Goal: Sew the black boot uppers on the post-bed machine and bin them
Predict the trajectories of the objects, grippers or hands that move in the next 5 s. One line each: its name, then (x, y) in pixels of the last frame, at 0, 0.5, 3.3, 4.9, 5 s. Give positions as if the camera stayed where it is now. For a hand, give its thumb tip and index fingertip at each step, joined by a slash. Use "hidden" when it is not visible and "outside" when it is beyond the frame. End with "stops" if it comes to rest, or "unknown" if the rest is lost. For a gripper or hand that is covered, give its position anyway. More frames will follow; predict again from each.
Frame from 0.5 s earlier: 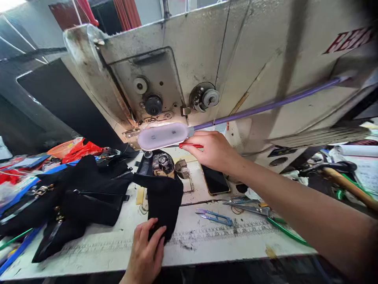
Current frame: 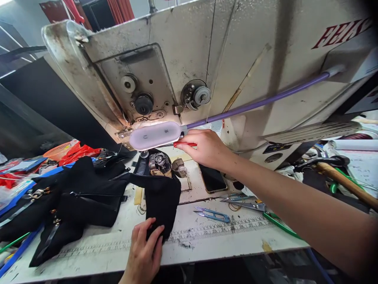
left hand: (155, 235)/(163, 227) (157, 235)/(164, 226) outside outside outside

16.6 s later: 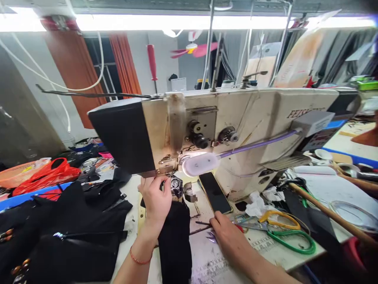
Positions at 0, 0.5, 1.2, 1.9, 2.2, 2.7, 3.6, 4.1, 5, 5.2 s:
red-handled screwdriver: (220, 226) (211, 200) (202, 175) (203, 174) (201, 175) (202, 172) (201, 172) stops
right hand: (220, 228)/(214, 230) (216, 202)/(204, 203) (193, 170)/(187, 175) (192, 171)/(187, 175) (192, 172)/(186, 175) (194, 169)/(189, 175) (191, 171)/(185, 173) (187, 171)/(181, 172) (190, 169)/(186, 174) (190, 169)/(185, 173)

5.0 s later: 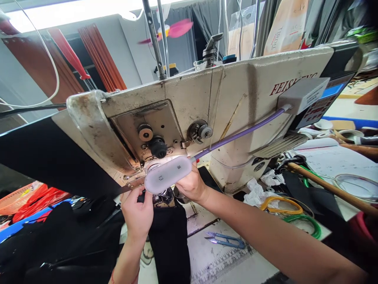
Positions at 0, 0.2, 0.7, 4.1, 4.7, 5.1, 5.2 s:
left hand: (148, 186)/(148, 189) (148, 187)/(147, 189) (147, 188)/(146, 188) (85, 185)/(79, 163) (88, 185)/(78, 163) stops

